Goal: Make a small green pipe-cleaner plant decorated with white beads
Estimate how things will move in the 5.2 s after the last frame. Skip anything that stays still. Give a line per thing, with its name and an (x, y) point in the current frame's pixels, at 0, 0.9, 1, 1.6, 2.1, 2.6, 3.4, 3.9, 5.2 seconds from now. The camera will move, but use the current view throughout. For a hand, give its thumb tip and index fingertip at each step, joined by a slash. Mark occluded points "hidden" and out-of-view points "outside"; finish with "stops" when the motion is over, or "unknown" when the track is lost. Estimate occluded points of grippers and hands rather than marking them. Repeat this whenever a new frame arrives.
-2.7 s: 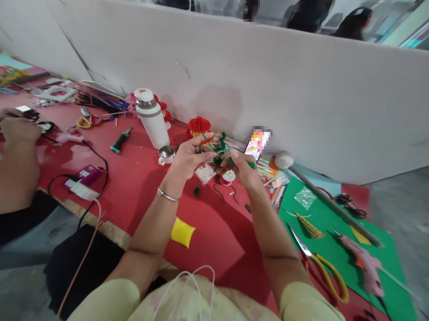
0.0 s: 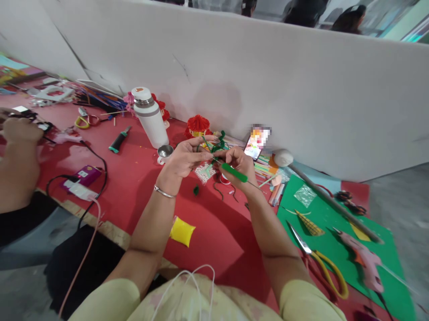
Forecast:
green-handled crochet hook: (234, 172) (237, 166) (238, 167) (229, 197) (230, 198) (231, 196) (230, 165) (252, 139) (284, 150)
small dark green crocheted piece: (216, 155) (211, 157) (211, 159) (207, 192) (207, 191) (207, 189) (207, 167) (224, 145) (247, 147)
left hand: (212, 156)/(214, 139) (208, 153)/(206, 138) (207, 155)/(205, 140) (205, 188)/(201, 172) (196, 181)/(197, 170) (204, 189)/(197, 167) (181, 182)/(181, 178) (162, 200)/(163, 194) (252, 268)/(250, 267)
right hand: (216, 165)/(229, 165) (219, 160)/(212, 162) (220, 159)/(212, 163) (212, 194)/(209, 196) (214, 190)/(208, 193) (211, 189)/(208, 194) (206, 159)/(213, 168) (227, 131)/(229, 143) (257, 135)/(250, 150)

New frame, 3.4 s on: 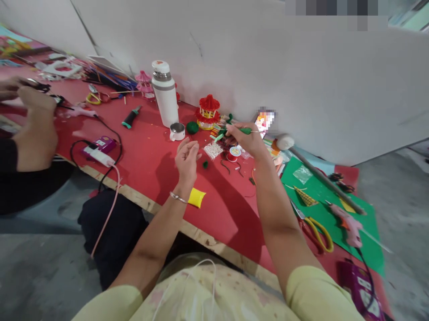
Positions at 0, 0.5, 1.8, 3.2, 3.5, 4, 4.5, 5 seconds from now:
green-handled crochet hook: (245, 130) (265, 108) (294, 113) (268, 191) (265, 188) (265, 184) stops
small dark green crocheted piece: (223, 133) (239, 114) (262, 113) (250, 172) (247, 168) (245, 169) stops
left hand: (198, 147)/(197, 145) (183, 159)/(183, 155) (256, 224)/(254, 223) unknown
right hand: (224, 124)/(228, 135) (244, 99)/(243, 112) (272, 100)/(264, 116) (257, 174)/(248, 180) (254, 173)/(245, 175) stops

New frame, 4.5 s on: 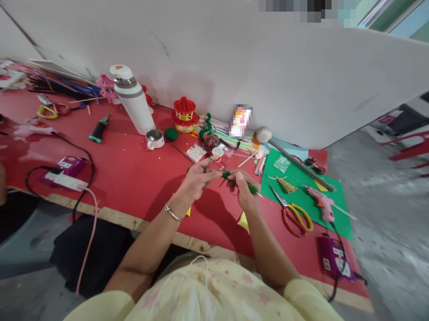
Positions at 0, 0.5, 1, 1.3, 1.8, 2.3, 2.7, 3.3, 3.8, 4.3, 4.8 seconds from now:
green-handled crochet hook: (249, 186) (248, 186) (243, 183) (244, 181) (242, 180) (246, 179) stops
small dark green crocheted piece: (226, 175) (224, 175) (221, 173) (221, 172) (221, 169) (223, 169) (223, 169) (223, 170) (223, 169) (222, 169) (218, 172)
left hand: (224, 173)/(220, 157) (222, 174)/(217, 156) (219, 172)/(214, 151) (217, 172)/(214, 151) (215, 166)/(211, 147) (219, 171)/(212, 147) (217, 170)/(211, 149) (215, 173)/(216, 149) (219, 169)/(212, 147) (220, 168)/(209, 145) (214, 168)/(208, 145)
right hand: (238, 175)/(228, 178) (236, 174)/(227, 179) (229, 172)/(221, 173) (229, 170)/(222, 174) (230, 168)/(222, 173) (234, 166)/(225, 171) (234, 165)/(225, 173) (232, 165)/(225, 174) (233, 164)/(224, 172) (233, 168)/(224, 173) (230, 171)/(223, 175)

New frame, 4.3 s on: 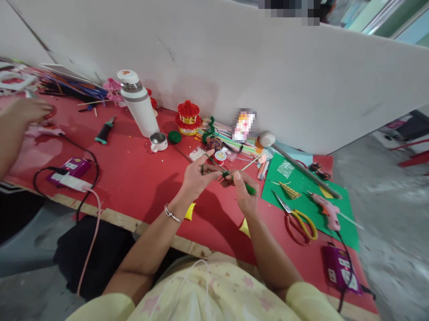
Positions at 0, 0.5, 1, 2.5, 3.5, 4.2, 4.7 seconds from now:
green-handled crochet hook: (248, 187) (249, 184) (249, 185) (228, 192) (243, 188) (235, 192) (229, 196)
small dark green crocheted piece: (225, 174) (220, 177) (221, 173) (217, 173) (215, 176) (215, 175) (210, 179)
left hand: (223, 173)/(212, 149) (217, 173)/(211, 149) (217, 171)/(208, 147) (214, 172)/(211, 155) (213, 174)/(213, 153) (214, 174)/(206, 150) (209, 179)/(211, 159)
right hand: (236, 174)/(226, 178) (233, 177)/(226, 180) (233, 175)/(222, 179) (216, 185)/(215, 177) (227, 180)/(218, 183) (221, 180)/(215, 184) (217, 196)/(213, 186)

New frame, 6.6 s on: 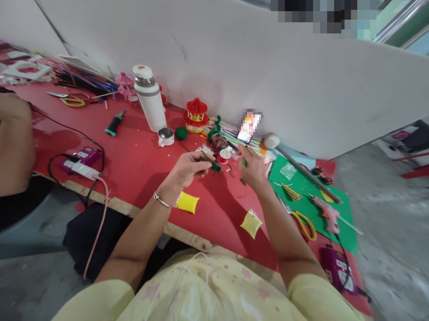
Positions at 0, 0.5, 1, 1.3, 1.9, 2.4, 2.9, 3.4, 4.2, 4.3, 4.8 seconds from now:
green-handled crochet hook: (243, 160) (242, 140) (231, 147) (227, 148) (226, 155) (225, 159) (236, 157) (244, 168) (251, 164) stops
small dark green crocheted piece: (215, 167) (209, 149) (207, 142) (206, 143) (209, 146) (210, 149) (215, 150) (219, 151) stops
left hand: (213, 165)/(213, 160) (206, 147)/(204, 143) (204, 141)/(201, 135) (204, 142)/(201, 135) (208, 143)/(205, 138) (209, 145)/(207, 140) (215, 146)/(212, 141) (218, 145)/(216, 143) (218, 147)/(216, 146) stops
right hand: (241, 157)/(236, 144) (243, 137)/(241, 136) (216, 140)/(212, 137) (209, 144)/(211, 142) (214, 147)/(212, 146) (215, 150)/(213, 149) (225, 149)/(223, 146) (232, 158)/(223, 157) (236, 155)/(228, 153) (236, 155)/(228, 153) (234, 156)/(226, 156)

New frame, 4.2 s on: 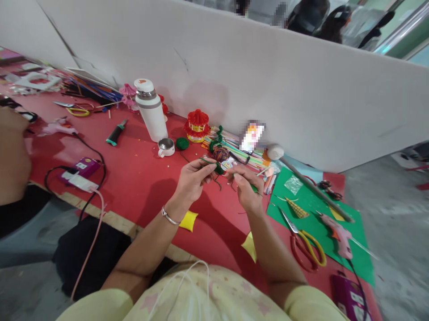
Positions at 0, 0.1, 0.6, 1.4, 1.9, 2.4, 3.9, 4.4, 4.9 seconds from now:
green-handled crochet hook: (251, 186) (252, 186) (252, 186) (246, 185) (237, 182) (239, 178) (248, 178) (244, 181) (232, 186)
left hand: (217, 165)/(215, 163) (217, 165)/(215, 164) (216, 165)/(215, 165) (216, 169)/(214, 167) (219, 171)/(215, 156) (219, 172)/(214, 156) (214, 170)/(211, 156) (215, 168)/(209, 156) (211, 172)/(214, 165)
right hand: (236, 175)/(227, 173) (236, 175)/(227, 172) (234, 176)/(225, 176) (229, 176)/(225, 167) (225, 175)/(223, 167) (228, 174)/(222, 170) (235, 171)/(228, 171) (231, 174)/(224, 171) (222, 180)/(217, 174)

